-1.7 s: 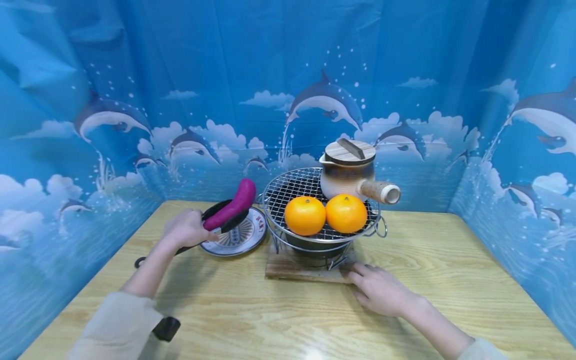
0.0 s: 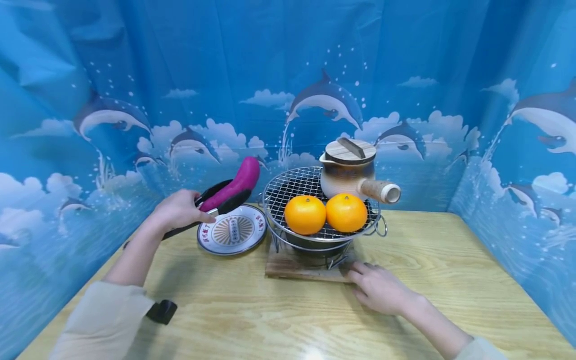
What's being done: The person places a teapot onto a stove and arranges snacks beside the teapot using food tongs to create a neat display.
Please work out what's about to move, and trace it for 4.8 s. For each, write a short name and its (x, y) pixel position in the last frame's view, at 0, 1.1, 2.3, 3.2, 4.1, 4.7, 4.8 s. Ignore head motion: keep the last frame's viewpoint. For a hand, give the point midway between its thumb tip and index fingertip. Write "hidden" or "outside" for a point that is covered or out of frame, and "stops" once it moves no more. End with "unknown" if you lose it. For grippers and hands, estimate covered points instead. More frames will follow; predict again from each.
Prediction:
purple sweet potato: (236, 187) (241, 180) (251, 175) (266, 171) (278, 172) (287, 169) (289, 169)
black food tongs: (194, 214) (199, 205) (210, 198) (225, 193) (238, 190) (249, 189) (251, 189)
left hand: (208, 209) (213, 200) (222, 194) (237, 189) (251, 193) (259, 195) (260, 195)

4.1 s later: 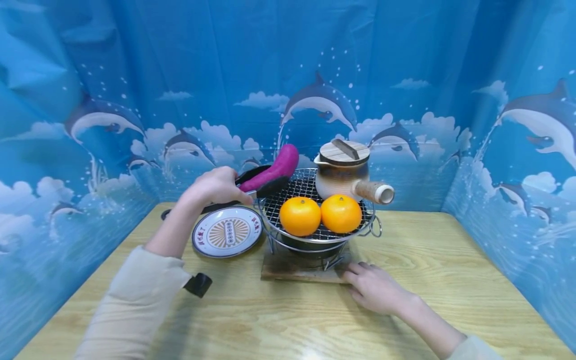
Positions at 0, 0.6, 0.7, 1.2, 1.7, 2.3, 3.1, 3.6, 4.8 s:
purple sweet potato: (273, 173) (281, 170) (283, 171) (286, 172) (290, 173) (295, 176) (296, 179) (296, 180) (292, 183)
black food tongs: (233, 192) (244, 191) (246, 191) (251, 192) (256, 193) (261, 194) (265, 196) (265, 197) (256, 197)
left hand: (245, 194) (254, 197) (255, 197) (261, 198) (266, 197) (271, 200) (275, 201) (275, 201) (268, 202)

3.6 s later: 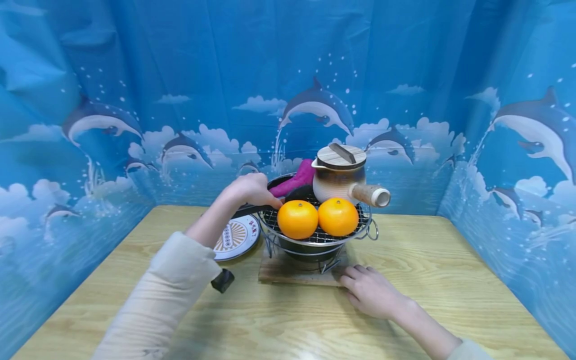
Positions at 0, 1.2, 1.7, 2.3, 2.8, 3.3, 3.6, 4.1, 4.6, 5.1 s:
black food tongs: (263, 200) (254, 200) (246, 195) (227, 186) (209, 194) (199, 206) (193, 213) (190, 222) (185, 235) (189, 251)
left hand: (273, 204) (266, 205) (259, 197) (238, 174) (221, 181) (210, 195) (206, 202) (201, 215) (196, 230) (197, 247)

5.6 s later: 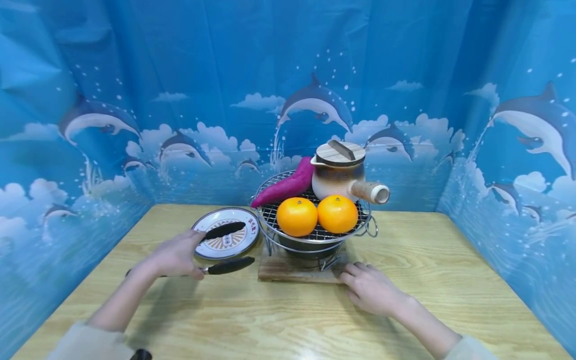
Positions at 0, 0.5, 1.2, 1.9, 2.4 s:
black food tongs: (195, 258) (203, 269) (209, 277) (213, 281) (215, 282)
left hand: (204, 255) (211, 266) (216, 276) (219, 280) (220, 281)

